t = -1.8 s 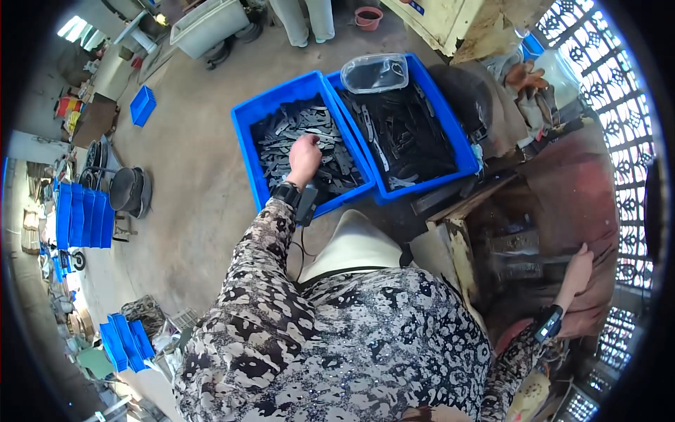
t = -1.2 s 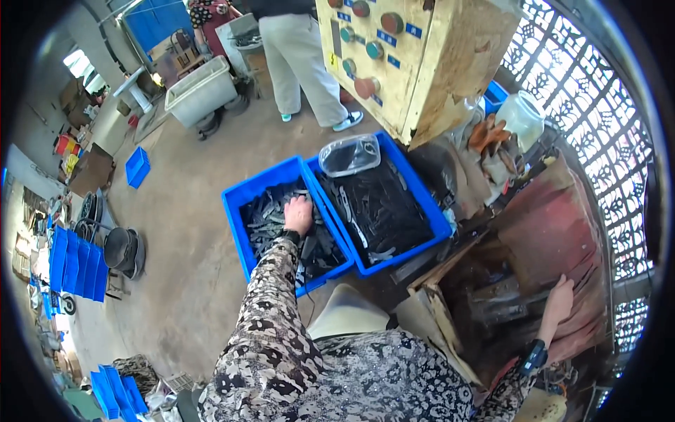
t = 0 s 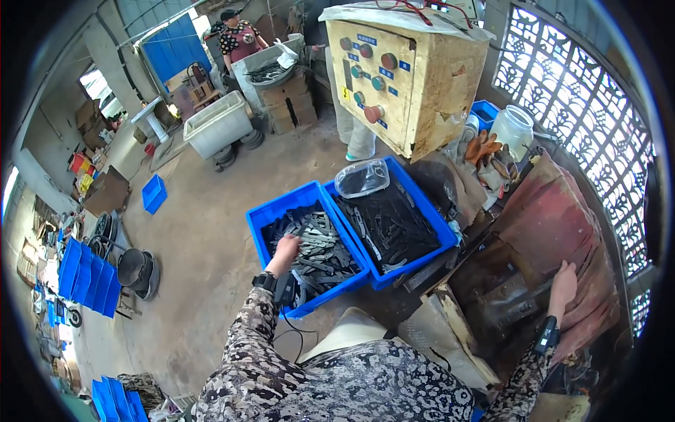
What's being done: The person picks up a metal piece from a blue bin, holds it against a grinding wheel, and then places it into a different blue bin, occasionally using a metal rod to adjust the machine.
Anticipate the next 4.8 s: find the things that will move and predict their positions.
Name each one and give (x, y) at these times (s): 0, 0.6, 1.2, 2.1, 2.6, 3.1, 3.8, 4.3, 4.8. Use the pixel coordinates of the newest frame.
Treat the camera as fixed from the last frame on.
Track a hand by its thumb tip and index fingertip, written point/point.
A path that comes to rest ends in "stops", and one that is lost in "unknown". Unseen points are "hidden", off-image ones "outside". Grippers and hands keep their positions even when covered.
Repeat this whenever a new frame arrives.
metal lever rod with clamp plate: (521, 298) (519, 326) (495, 335) (494, 339) (489, 339) (484, 330) (529, 297) (536, 327) (536, 327)
small bunch of dark metal blades: (564, 265) (486, 358) (458, 365) (464, 359) (448, 365) (442, 371) (575, 270) hidden hidden
dark metal blade blank: (296, 241) (503, 266) (499, 280) (493, 299) (489, 307) (485, 307) hidden hidden hidden
left hand: (303, 241)/(303, 242) (483, 267)/(492, 268) (473, 292)/(468, 289) (482, 289)/(493, 292) (478, 291)/(488, 300) (476, 294)/(485, 300) (358, 248)/(368, 241) (352, 227)/(359, 222) (381, 226)/(378, 212)
right hand: (566, 262)/(568, 271) (488, 348)/(491, 347) (455, 361)/(461, 356) (463, 361)/(466, 356) (445, 367)/(455, 358) (444, 368)/(451, 360) (569, 266)/(574, 266) (547, 308)/(551, 307) (496, 374)/(501, 375)

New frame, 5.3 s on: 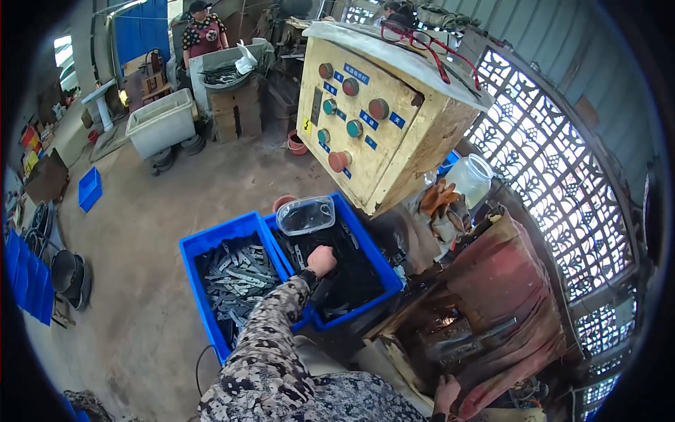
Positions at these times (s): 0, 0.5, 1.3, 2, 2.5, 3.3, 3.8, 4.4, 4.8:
small bunch of dark metal blades: hidden hidden (454, 331) (462, 358) (456, 361) (516, 302) (514, 304) (514, 296) (512, 296)
dark metal blade blank: hidden (332, 261) (429, 319) (429, 313) (451, 327) (441, 330) (439, 332) (433, 314) (428, 316)
left hand: (331, 257)/(331, 256) (329, 277)/(330, 276) (424, 302)/(427, 300) (428, 321)/(429, 319) (440, 331)/(437, 327) (432, 338)/(431, 330) (429, 341)/(428, 333) (431, 319)/(433, 318) (425, 323)/(430, 319)
right hand: (442, 378)/(446, 378) (443, 370)/(446, 370) (445, 333)/(439, 332) (461, 356)/(458, 359) (451, 364)/(447, 366) (512, 299)/(516, 299) (512, 301)/(514, 304) (511, 299)/(511, 303) (508, 301)/(509, 305)

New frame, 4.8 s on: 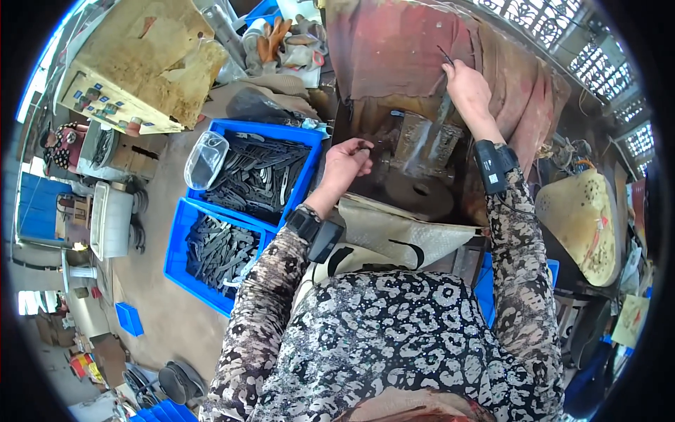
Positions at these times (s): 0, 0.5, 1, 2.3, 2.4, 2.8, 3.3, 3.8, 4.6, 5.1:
metal lever rod with clamp plate: (435, 129) (438, 135) (435, 199) (423, 218) (423, 218) (422, 207) (423, 208) (423, 194) (443, 123) (444, 127)
small bunch of dark metal blades: (447, 57) (446, 60) (429, 238) (436, 168) (443, 173) (424, 252) (406, 256) (436, 231) (481, 55) (480, 171)
dark metal blade blank: (364, 149) (366, 154) (385, 124) (410, 152) (408, 151) (404, 150) (409, 166) hidden hidden hidden
left hand: (365, 158)/(369, 150) (361, 170)/(371, 146) (367, 146)/(381, 143) (399, 181)/(400, 173) (395, 180)/(404, 170) (383, 150)/(395, 146) (389, 161)/(403, 161) (338, 140)/(350, 132) (228, 223)/(230, 216) (239, 238)/(238, 242)
right hand: (445, 66)/(455, 70) (445, 68)/(455, 73) (428, 238)/(431, 225) (429, 165)/(429, 159) (439, 174)/(436, 168) (411, 258)/(416, 244) (405, 264)/(410, 249) (427, 229)/(431, 214) (470, 62)/(477, 61) (474, 179)/(481, 175)

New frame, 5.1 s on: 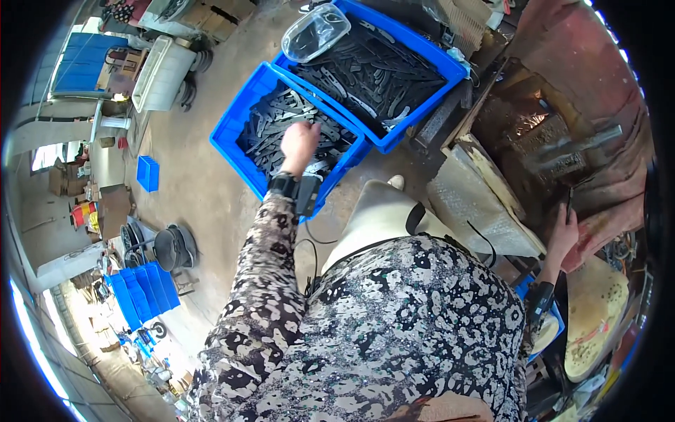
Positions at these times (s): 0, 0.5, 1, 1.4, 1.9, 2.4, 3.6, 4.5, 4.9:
metal lever rod with clamp plate: (575, 149) (575, 149) (575, 149) (575, 149) (575, 149) (575, 149) (569, 140) (564, 138) (567, 148)
small bunch of dark metal blades: (570, 203) (563, 200) (559, 197) (561, 198) (562, 200) (619, 183) (610, 106) (609, 104) (592, 131)
dark metal blade blank: hidden (320, 136) (284, 111) (326, 76) (469, 99) (545, 121) hidden hidden (522, 127)
left hand: (317, 127)/(313, 130) (327, 148)/(323, 148) (270, 110)/(270, 111) (309, 69)/(323, 67) (480, 85)/(487, 83) (517, 125)/(537, 108) (516, 155)/(516, 151) (509, 151)/(509, 148) (504, 147)/(509, 142)
right hand: (563, 205)/(567, 205) (558, 205)/(560, 204) (555, 200)/(557, 200) (557, 199)/(557, 198) (559, 201)/(559, 202) (613, 179)/(615, 176) (607, 100)/(610, 105) (606, 98)/(609, 101) (609, 116)/(610, 118)

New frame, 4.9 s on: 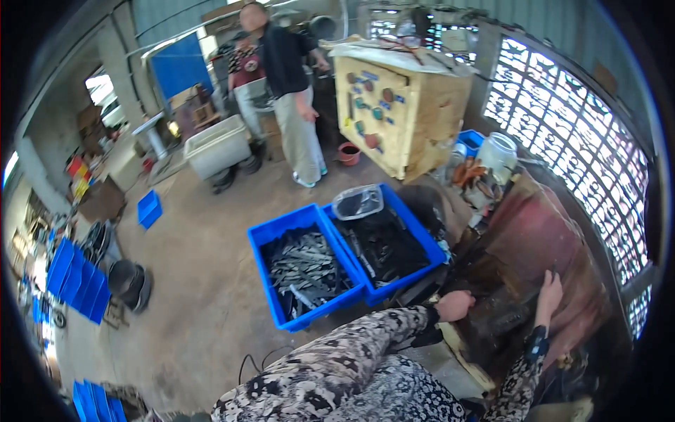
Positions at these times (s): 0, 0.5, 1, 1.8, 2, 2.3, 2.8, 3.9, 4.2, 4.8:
metal lever rod with clamp plate: (515, 308) (478, 339) (463, 349) (456, 354) (456, 354) (456, 354) (456, 354) (463, 354) (467, 352) (519, 309)
small bunch of dark metal blades: (534, 290) (494, 325) (441, 360) (515, 349) (506, 338) (503, 336) (513, 345) (435, 380) (437, 380) (559, 282)
dark metal blade blank: (480, 296) hidden hidden hidden (504, 313) (502, 314) (484, 312) (475, 326) (479, 324) hidden
left hand: (464, 311)/(469, 308) (472, 287)/(482, 284) (459, 294)/(459, 292) (490, 305)/(488, 302) (484, 317)/(482, 314) (479, 321)/(477, 318) (469, 324)/(481, 318) (465, 312)/(474, 320) (467, 310)/(475, 316) (449, 309)/(458, 307)
right hand: (550, 274)/(553, 276) (454, 360)/(462, 352) (437, 363)/(445, 363) (511, 347)/(513, 339) (507, 335)/(509, 327) (505, 332)/(506, 326) (499, 346)/(501, 342) (431, 388)/(443, 375) (435, 386)/(447, 373) (551, 281)/(555, 282)

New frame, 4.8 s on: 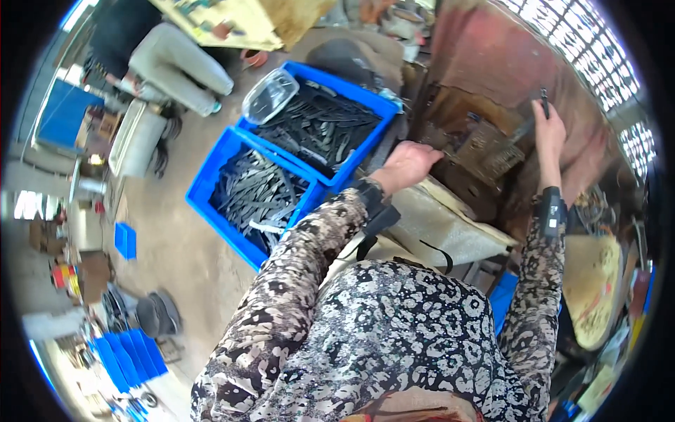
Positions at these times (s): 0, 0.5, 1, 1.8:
small bunch of dark metal blades: (545, 103) (548, 95) (530, 181) (470, 290)
left hand: (428, 162)/(438, 156) (409, 190)/(425, 178) (314, 181)/(321, 167) (413, 187)/(429, 185)
right hand: (536, 102)/(541, 103) (538, 95)/(542, 95) (521, 177)/(524, 177) (465, 290)/(465, 289)

